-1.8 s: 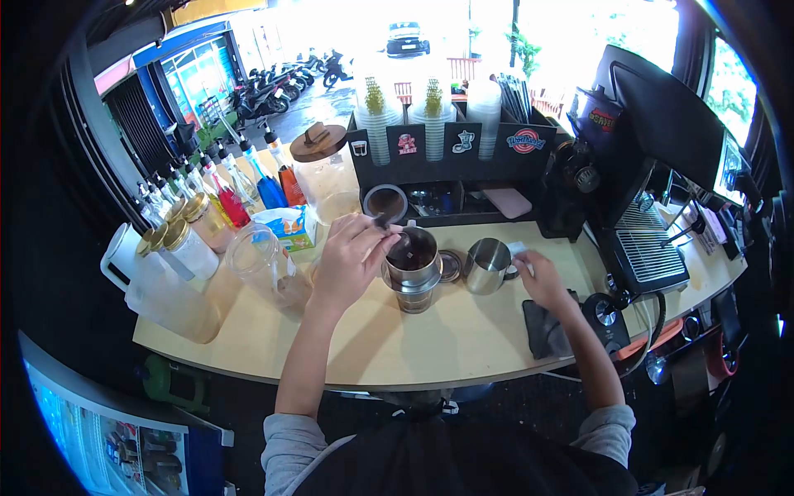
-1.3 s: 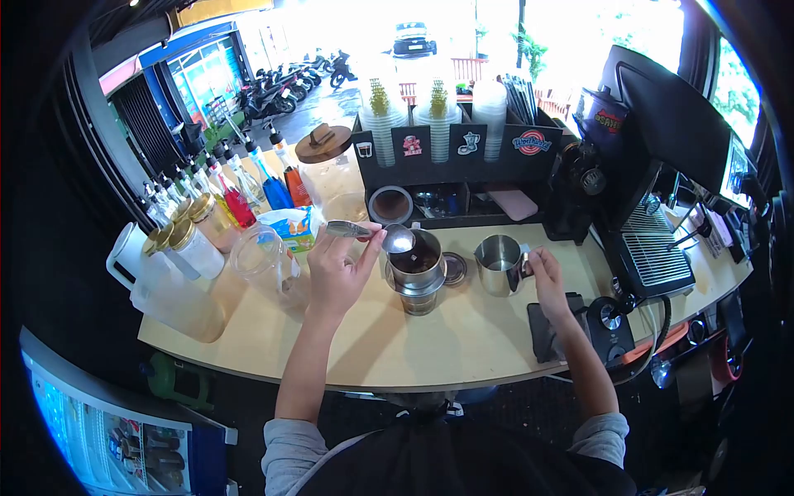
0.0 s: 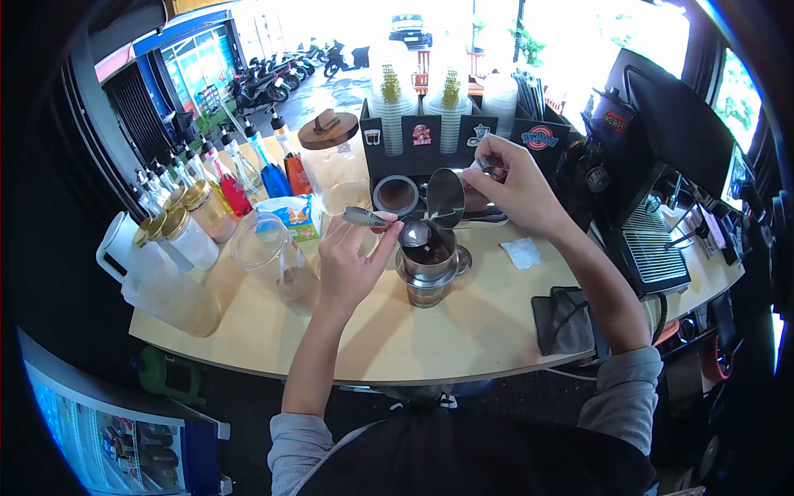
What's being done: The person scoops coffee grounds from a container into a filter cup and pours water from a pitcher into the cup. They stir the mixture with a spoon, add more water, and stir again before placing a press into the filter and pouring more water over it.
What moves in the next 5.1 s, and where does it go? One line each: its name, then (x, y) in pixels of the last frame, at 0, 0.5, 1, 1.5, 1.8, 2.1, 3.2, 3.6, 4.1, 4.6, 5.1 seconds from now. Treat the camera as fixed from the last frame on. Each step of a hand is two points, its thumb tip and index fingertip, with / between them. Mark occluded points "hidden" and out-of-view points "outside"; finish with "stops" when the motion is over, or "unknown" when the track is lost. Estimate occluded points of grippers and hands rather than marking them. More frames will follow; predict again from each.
metal spoon: (390, 224) (390, 226) (378, 219) (375, 221) (375, 223) (378, 223) (379, 227) (382, 227) (389, 228) (402, 234) (418, 241)
small steel pitcher: (458, 197) (454, 199) (456, 197) (447, 192) (451, 189) (466, 190) (446, 199) (457, 212) (507, 215) (509, 259) (497, 266)
left hand: (397, 224)/(390, 216) (397, 225)/(391, 218) (384, 217)/(378, 211) (381, 219)/(375, 214) (381, 220)/(376, 215) (383, 221)/(379, 215) (383, 225)/(377, 221) (386, 224)/(381, 220) (397, 227)/(392, 219) (407, 231)/(409, 224) (418, 236)/(421, 226)
right hand: (467, 171)/(488, 168) (459, 173)/(480, 170) (462, 172)/(482, 167) (452, 169)/(471, 164) (455, 167)/(473, 161) (470, 164)/(489, 159) (449, 172)/(469, 163) (460, 183)/(482, 172) (516, 186)/(529, 195) (524, 238)/(530, 246) (525, 242)/(530, 230)

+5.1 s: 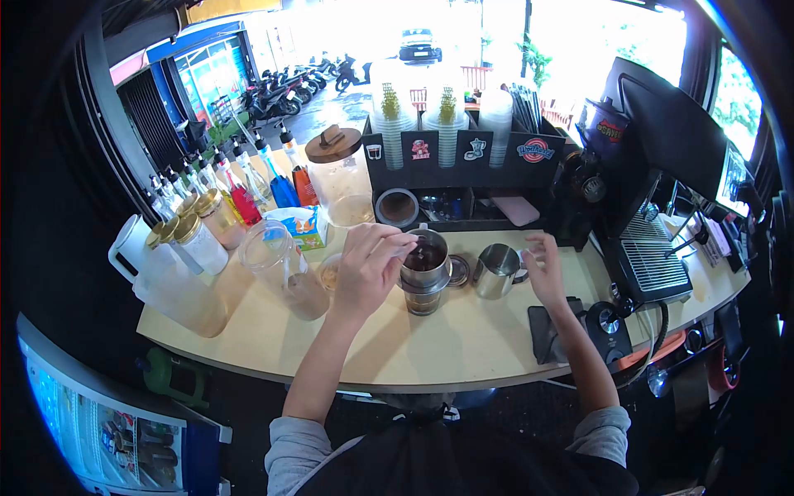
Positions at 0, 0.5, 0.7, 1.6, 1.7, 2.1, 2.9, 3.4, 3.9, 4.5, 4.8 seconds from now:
metal spoon: (408, 248) (436, 252) (437, 254) (443, 249) (447, 251) (434, 249) (438, 243) (435, 245) (438, 253) (434, 255) (441, 251)
left hand: (409, 243)/(411, 233) (436, 275)/(402, 231) (445, 279)/(410, 240) (438, 276)/(404, 228) (436, 275)/(404, 227) (420, 280)/(403, 229) (430, 278)/(400, 222) (431, 282)/(409, 220) (431, 283)/(415, 229) (438, 278)/(412, 234) (437, 278)/(411, 234)
right hand: (519, 251)/(523, 240) (440, 261)/(438, 246) (442, 265)/(441, 249) (446, 254)/(439, 243) (448, 249)/(441, 239) (439, 251)/(433, 241) (441, 245)/(438, 236) (440, 254)/(440, 244) (443, 261)/(444, 251) (437, 264)/(437, 253) (442, 257)/(442, 249)

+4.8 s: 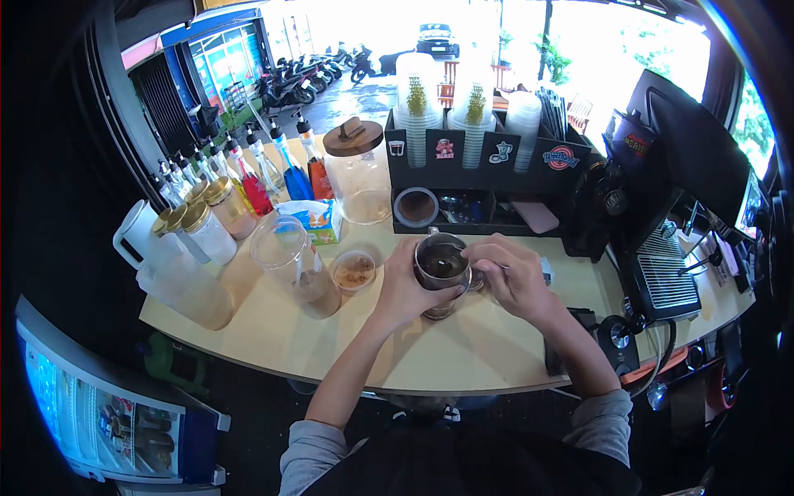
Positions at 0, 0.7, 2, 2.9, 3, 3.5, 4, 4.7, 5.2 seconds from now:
steel coffee filter cup: (442, 263) (440, 263) (435, 258) (434, 254) (435, 253) (438, 247) stops
left hand: (458, 286)/(434, 239) (461, 287)/(435, 245) (460, 279)/(430, 234) (458, 278)/(430, 229) (457, 278)/(431, 228) (456, 272)/(431, 219) (454, 273)/(430, 218) stops
right hand: (469, 268)/(471, 259) (458, 278)/(466, 267) (461, 270)/(461, 259) (469, 261)/(465, 253) (471, 259)/(465, 253) (470, 260)/(468, 248) (476, 259)/(470, 251) (483, 258)/(476, 251) (482, 261)/(478, 252)

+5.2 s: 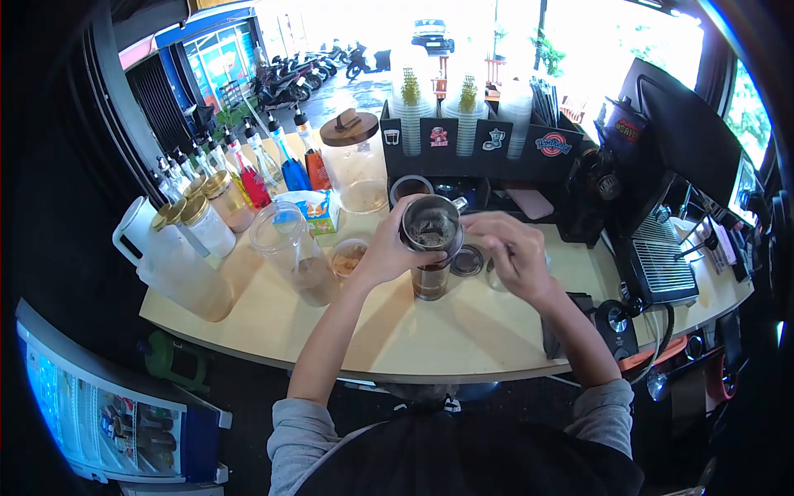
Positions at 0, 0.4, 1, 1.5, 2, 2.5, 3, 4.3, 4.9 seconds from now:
metal spoon: (468, 236) (472, 241) (477, 229) (476, 217) (472, 210) (474, 209) (472, 206) (491, 268) (478, 292)
left hand: (445, 254)/(428, 196) (444, 259)/(437, 197) (438, 263)/(440, 199) (437, 264)/(438, 203) (438, 264)/(442, 203) (436, 263)/(442, 204) (440, 263)/(442, 204) (443, 247)/(419, 194) (443, 254)/(417, 202)
right hand: (476, 238)/(471, 229) (477, 238)/(472, 229) (509, 208)/(490, 208) (506, 187)/(488, 194) (484, 178)/(473, 194) (486, 172)/(474, 188) (487, 169)/(475, 185) (498, 281)/(499, 275) (489, 312)/(488, 298)

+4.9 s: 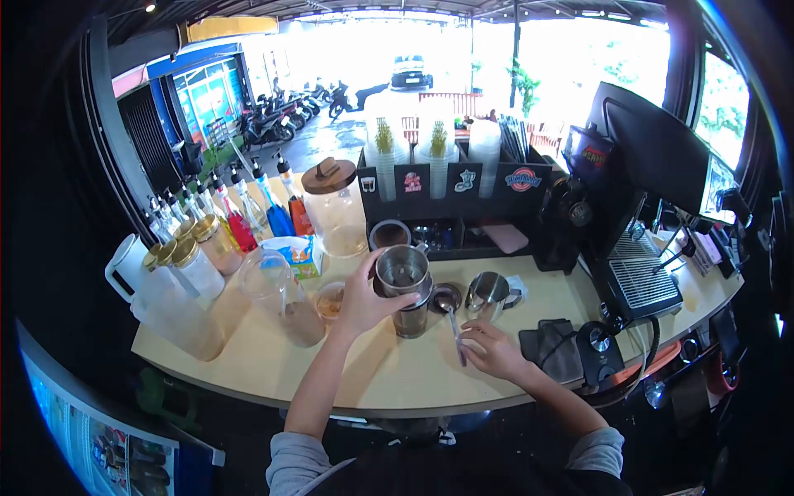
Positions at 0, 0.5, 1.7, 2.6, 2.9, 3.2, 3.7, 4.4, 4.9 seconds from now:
small steel pitcher: (486, 296) (486, 298) (432, 236) (420, 237) (418, 236) (416, 234) (430, 233) (430, 240) (462, 237)
right hand: (467, 345)/(466, 332) (512, 293)/(512, 292) (456, 213)/(476, 208) (436, 215)/(456, 206) (432, 214)/(452, 205) (426, 214)/(444, 203) (437, 213)/(454, 204) (435, 223)/(452, 211) (476, 217)/(492, 218)

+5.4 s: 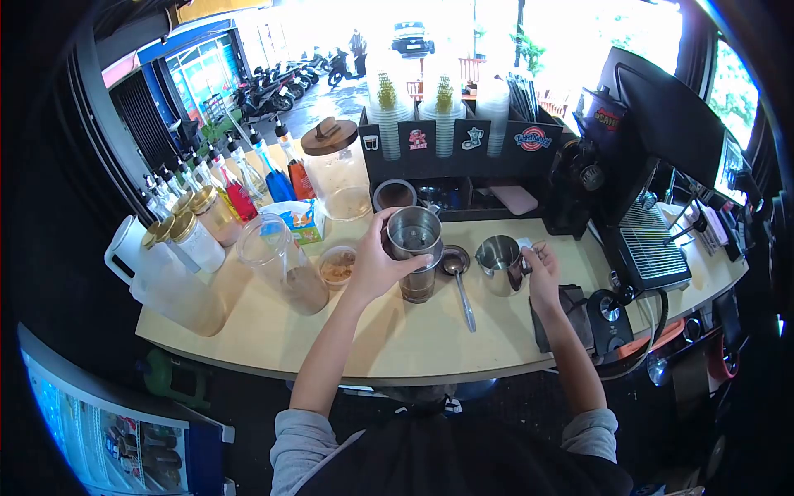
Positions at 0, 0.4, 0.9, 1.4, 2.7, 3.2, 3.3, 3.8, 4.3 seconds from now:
small steel pitcher: (500, 263) (493, 269) (495, 269) (482, 274) stops
clear plastic jar of coffee grounds: (282, 263) (282, 263) (282, 263) (282, 263) (279, 270) (297, 256) (305, 260) (308, 285) (309, 291)
white plastic scoop: (284, 267) (284, 267) (284, 267) (284, 267) (284, 267) (300, 261) (309, 263) hidden hidden
left hand: (430, 255)/(403, 209) (429, 259)/(402, 211) (368, 220)/(365, 201) (363, 263)/(363, 248) (292, 283)/(253, 263) (323, 274)/(275, 242) (326, 276)/(276, 244) (333, 291)/(279, 261) (335, 294)/(275, 269)
right hand: (523, 245)/(529, 252) (519, 253)/(522, 261) (522, 257)/(521, 259) (404, 307)/(404, 295) (251, 255)/(251, 248) (284, 262)/(282, 261) (293, 272)/(289, 266) (299, 294)/(302, 284) (307, 296)/(307, 289)

